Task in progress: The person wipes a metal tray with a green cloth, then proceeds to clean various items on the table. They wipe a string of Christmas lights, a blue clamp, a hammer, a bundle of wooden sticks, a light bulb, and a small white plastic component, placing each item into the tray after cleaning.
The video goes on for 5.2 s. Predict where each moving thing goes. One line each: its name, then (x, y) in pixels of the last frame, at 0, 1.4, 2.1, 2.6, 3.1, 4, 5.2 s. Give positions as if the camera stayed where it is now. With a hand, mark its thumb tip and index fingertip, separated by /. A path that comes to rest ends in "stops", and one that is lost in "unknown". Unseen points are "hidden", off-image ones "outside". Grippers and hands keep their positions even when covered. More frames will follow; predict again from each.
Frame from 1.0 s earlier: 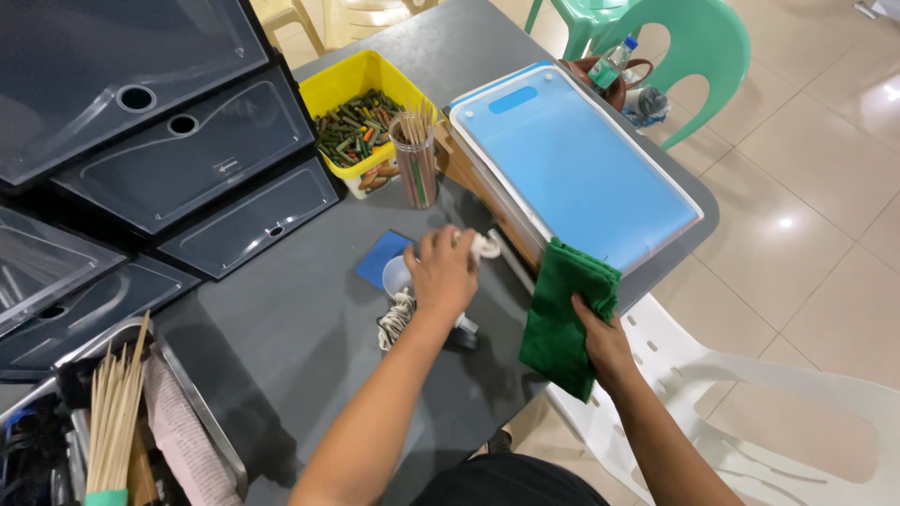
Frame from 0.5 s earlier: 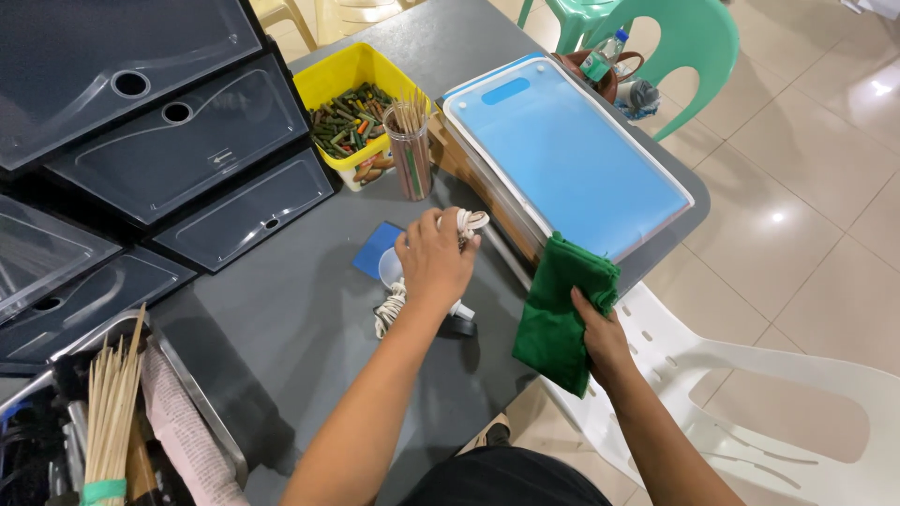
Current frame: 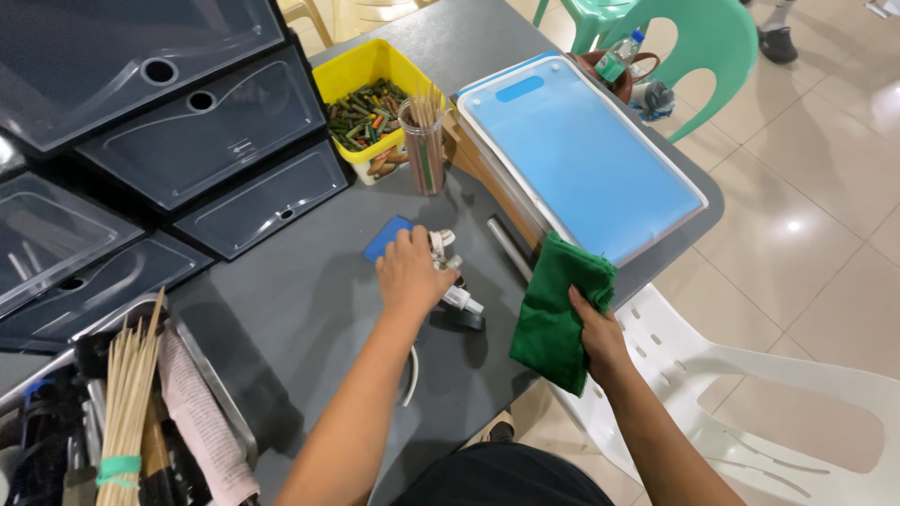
green cloth: (561, 311) (383, 308) (353, 333) (396, 309) (251, 419) (266, 406) (592, 338)
small bundle of thick white cord: (440, 245) (363, 369) (362, 376) (323, 355) outside hidden hidden
left hand: (452, 266)/(426, 239) (332, 296)/(347, 298) (316, 304)/(343, 305) (278, 312)/(337, 305) (32, 498)/(54, 476) (77, 497)/(16, 486) (545, 294)/(531, 284)
right hand: (575, 290)/(569, 284) (391, 319)/(381, 309) (370, 343)/(333, 302) (395, 300)/(387, 291) (232, 395)/(240, 389) (256, 370)/(252, 382) (600, 314)/(589, 313)

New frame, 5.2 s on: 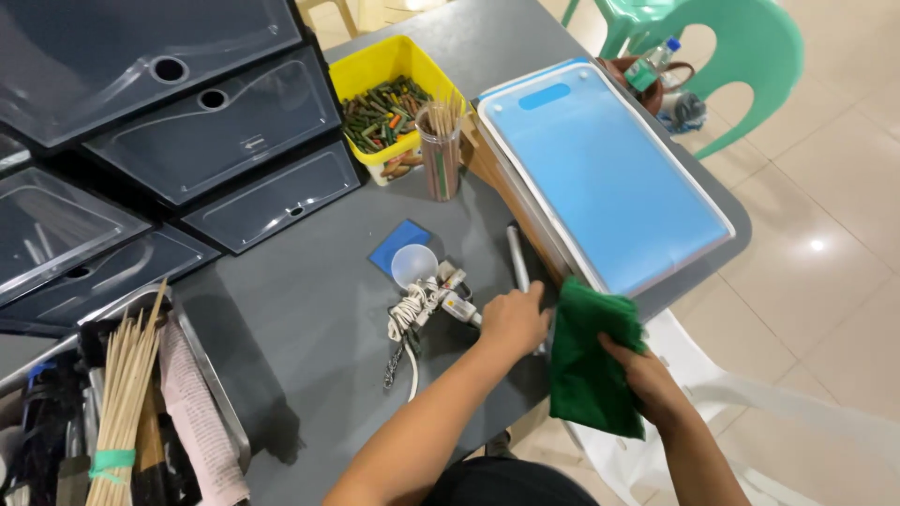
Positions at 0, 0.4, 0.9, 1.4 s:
green cloth: (595, 358) (508, 277) (426, 283) (284, 306)
silver metal tube: (525, 284) (501, 231) (402, 241) (288, 356)
left hand: (549, 310)/(535, 300) (490, 299)/(476, 269) (383, 332)/(370, 303) (258, 443)/(261, 413)
right hand: (604, 335)/(594, 332) (501, 308)/(497, 290) (425, 307)/(425, 279) (272, 316)/(258, 289)

